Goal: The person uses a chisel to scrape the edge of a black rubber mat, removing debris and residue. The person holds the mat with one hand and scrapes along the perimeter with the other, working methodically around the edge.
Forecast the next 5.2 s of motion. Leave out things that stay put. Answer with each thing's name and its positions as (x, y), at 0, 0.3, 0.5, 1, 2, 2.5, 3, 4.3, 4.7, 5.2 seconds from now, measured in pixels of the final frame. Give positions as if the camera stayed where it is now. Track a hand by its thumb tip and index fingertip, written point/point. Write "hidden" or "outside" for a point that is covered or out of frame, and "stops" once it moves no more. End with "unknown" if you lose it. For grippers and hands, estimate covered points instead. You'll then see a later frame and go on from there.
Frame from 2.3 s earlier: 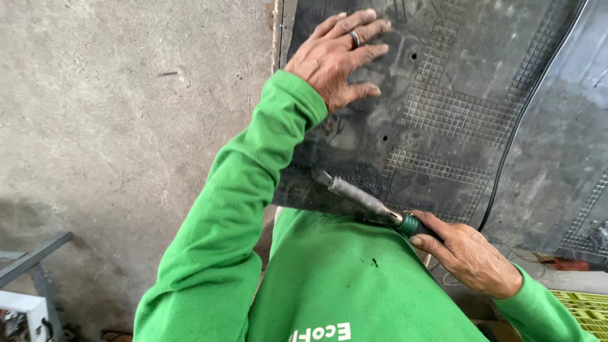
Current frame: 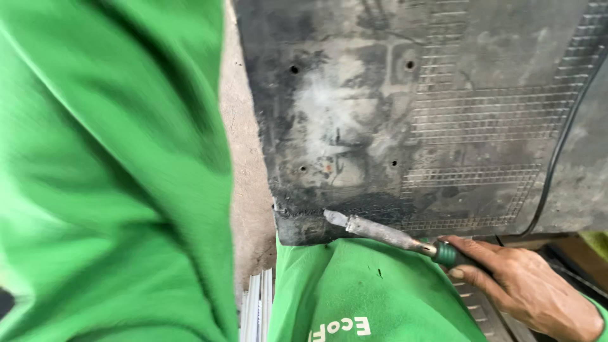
green-handled soldering iron with chisel tip: (409, 242) (402, 250) (414, 267) (392, 271) (403, 249) (414, 234) (428, 231) (379, 264) (401, 262) (401, 258)
right hand: (453, 269)/(449, 236) (442, 286)/(444, 259) (442, 306)/(447, 278) (412, 313)/(423, 290) (439, 280)/(433, 250) (455, 268)/(445, 243) (471, 267)/(458, 243) (393, 302)/(403, 270) (415, 303)/(420, 276) (423, 301)/(427, 275)

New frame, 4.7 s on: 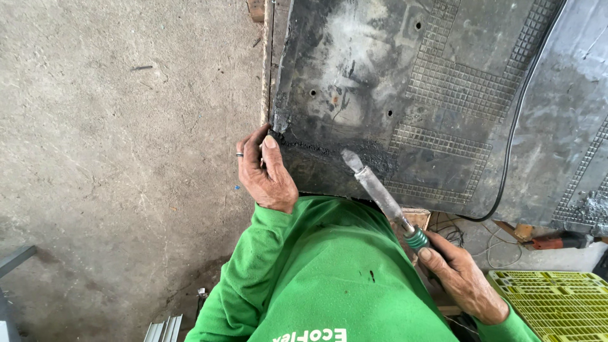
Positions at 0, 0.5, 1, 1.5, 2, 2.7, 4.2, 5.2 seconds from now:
green-handled soldering iron with chisel tip: (401, 219) (399, 217) (418, 199) (418, 194) (417, 197) (410, 197) (399, 218) (407, 198)
left hand: (267, 138)/(266, 125) (269, 138)/(266, 126) (269, 140)/(266, 127) (268, 139)/(266, 127) (269, 141)/(267, 128) (271, 141)/(269, 131) (271, 149)/(270, 135) (257, 147)/(258, 132)
right hand: (421, 249)/(415, 235) (426, 249)/(420, 233) (448, 226)/(449, 210) (447, 216)/(442, 199) (444, 220)/(436, 203) (434, 222)/(432, 199) (421, 249)/(416, 225) (440, 234)/(464, 225)

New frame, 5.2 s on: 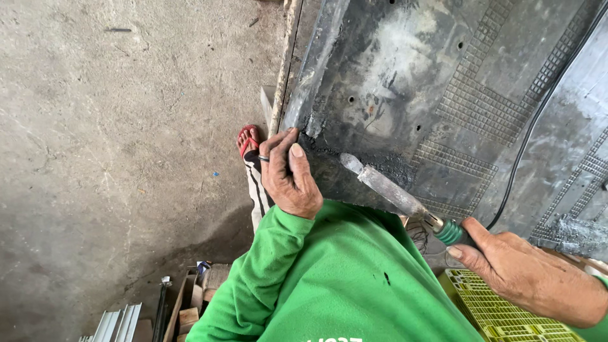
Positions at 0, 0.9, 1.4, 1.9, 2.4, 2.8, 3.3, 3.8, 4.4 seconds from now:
green-handled soldering iron with chisel tip: (422, 212) (424, 209) (421, 202) (419, 200) (417, 201) (420, 197) (422, 195) (398, 209) (382, 211)
left hand: (293, 147)/(293, 131) (292, 147)/(297, 138) (289, 156)/(296, 147) (279, 145)/(283, 135) (276, 140)/(280, 132) (270, 137)/(274, 129) (279, 136)/(281, 129) (282, 137)/(286, 127) (279, 137)/(284, 124)
right hand: (457, 252)/(473, 243) (454, 244)/(468, 237) (454, 234)/(455, 210) (448, 231)/(455, 223) (441, 236)/(458, 234) (450, 231)/(462, 231) (449, 227)/(460, 219) (423, 247)/(421, 220) (403, 245)/(402, 218)

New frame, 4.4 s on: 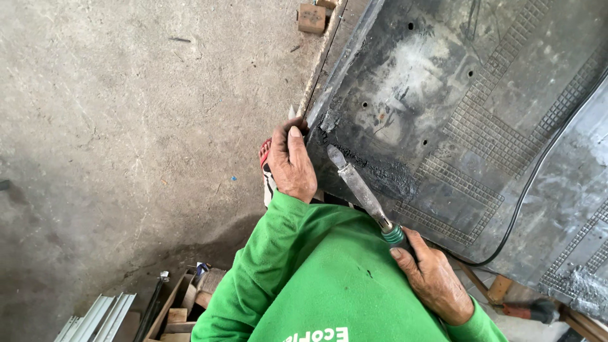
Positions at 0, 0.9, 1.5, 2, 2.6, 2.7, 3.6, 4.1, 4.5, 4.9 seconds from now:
green-handled soldering iron with chisel tip: (380, 217) (371, 219) (377, 216) (378, 214) (380, 214) (380, 214) (380, 214) (380, 215) (371, 213) (347, 231)
left hand: (294, 131)/(301, 120) (296, 121)/(307, 113) (293, 124)/(305, 117) (290, 124)/(302, 119) (292, 124)/(304, 122) (292, 125)/(304, 122) (292, 124)/(305, 123) (293, 123)/(304, 123) (293, 123)/(303, 121) (297, 148)/(299, 132)
right hand: (395, 250)/(398, 228) (383, 250)/(393, 237) (389, 245)/(399, 235) (390, 242)/(401, 229) (391, 242)/(402, 237) (392, 243)/(403, 237) (392, 244)/(403, 239) (391, 247)/(404, 236) (378, 252)/(386, 235) (350, 270)/(360, 250)

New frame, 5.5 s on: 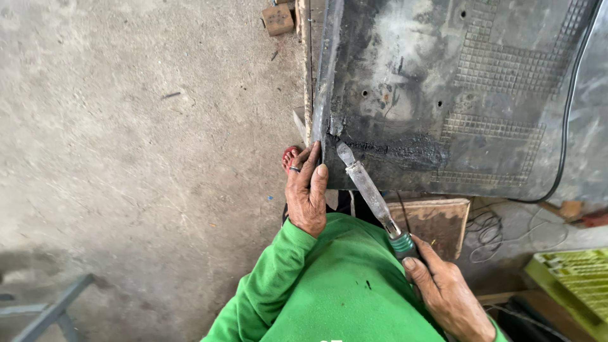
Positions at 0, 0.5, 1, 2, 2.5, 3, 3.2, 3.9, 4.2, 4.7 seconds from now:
green-handled soldering iron with chisel tip: (388, 221) (387, 216) (355, 216) (317, 229) (314, 231) (312, 231) (313, 231) (318, 225) (315, 228) (305, 230)
left hand: (321, 166)/(315, 144) (306, 129)/(302, 113) (348, 91)/(324, 45) (386, 51)/(400, 7) (387, 50)/(400, 8) (387, 53)/(397, 13) (386, 54)/(398, 13) (386, 51)/(395, 10) (381, 42)/(387, 5) (375, 39)/(385, 4)
right hand: (406, 258)/(406, 237) (411, 251)/(405, 231) (376, 256)/(367, 243) (327, 263)/(328, 258) (323, 265)/(329, 260) (323, 263)/(326, 262) (323, 261)/(325, 259) (325, 255)/(316, 251) (316, 267)/(312, 256) (312, 271)/(304, 261)

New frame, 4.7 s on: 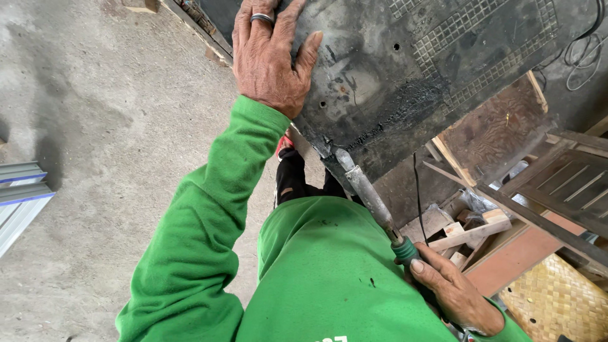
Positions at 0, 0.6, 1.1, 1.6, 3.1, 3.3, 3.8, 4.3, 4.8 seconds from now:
green-handled soldering iron with chisel tip: (388, 224) (388, 233) (388, 232) (380, 215) (390, 197) (391, 196) (401, 174) (408, 168) (393, 204)
left hand: (318, 34)/outside (316, 22)/outside (315, 21)/outside (303, 117)/(293, 116) (326, 136)/(308, 120) (325, 136)/(307, 121) (323, 135)/(304, 119) stops
right hand: (414, 264)/(405, 250) (402, 277)/(419, 263) (398, 275)/(413, 260) (395, 258)/(398, 237) (413, 237)/(413, 227) (416, 233)/(416, 225) (434, 206)/(442, 208) (450, 199)/(437, 201) (427, 238)/(422, 254)

